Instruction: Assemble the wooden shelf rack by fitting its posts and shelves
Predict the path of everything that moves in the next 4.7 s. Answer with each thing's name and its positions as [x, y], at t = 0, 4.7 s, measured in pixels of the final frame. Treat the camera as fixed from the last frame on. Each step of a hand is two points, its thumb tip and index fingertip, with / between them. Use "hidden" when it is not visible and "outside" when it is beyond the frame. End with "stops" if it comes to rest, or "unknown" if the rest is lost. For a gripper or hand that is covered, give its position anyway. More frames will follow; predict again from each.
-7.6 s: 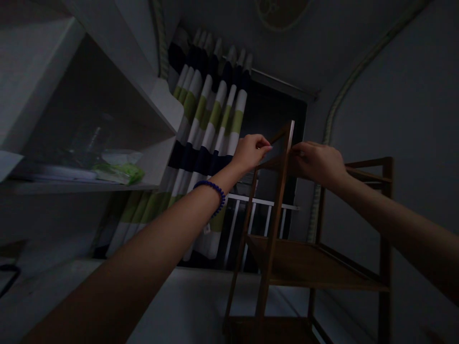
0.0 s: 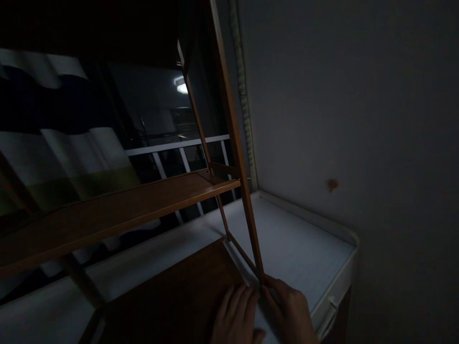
wooden shelf rack: [136, 208] [215, 212]
right hand: [266, 288]/[259, 278] [269, 286]/[263, 288]

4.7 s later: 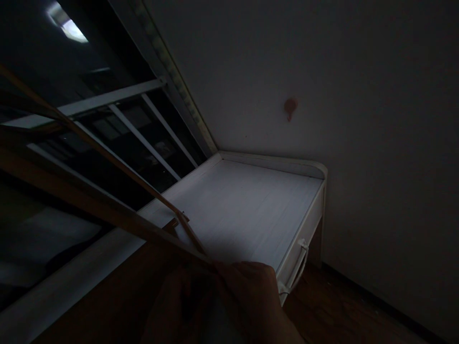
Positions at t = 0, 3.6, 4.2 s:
wooden shelf rack: [93, 205] [26, 231] [40, 212]
left hand: [205, 284]/[201, 283] [152, 254]/[155, 239] [181, 232]/[185, 228]
right hand: [218, 273]/[213, 276] [184, 218]/[189, 222] [184, 219]/[189, 220]

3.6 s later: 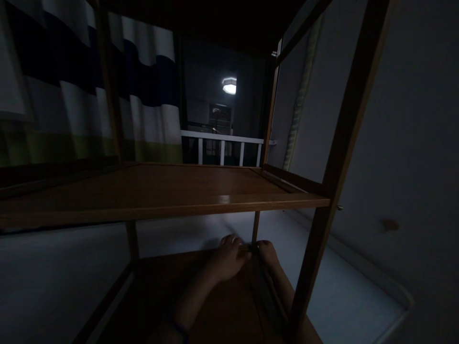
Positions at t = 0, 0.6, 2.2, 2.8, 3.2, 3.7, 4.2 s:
wooden shelf rack: [194, 191] [198, 183] stops
left hand: [247, 255]/[243, 244] [252, 251]/[252, 249] stops

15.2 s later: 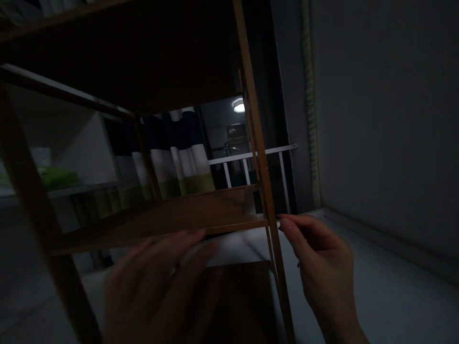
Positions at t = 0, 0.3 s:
wooden shelf rack: [179, 215] [168, 220]
left hand: [207, 266]/[218, 243] [258, 219]/[261, 211]

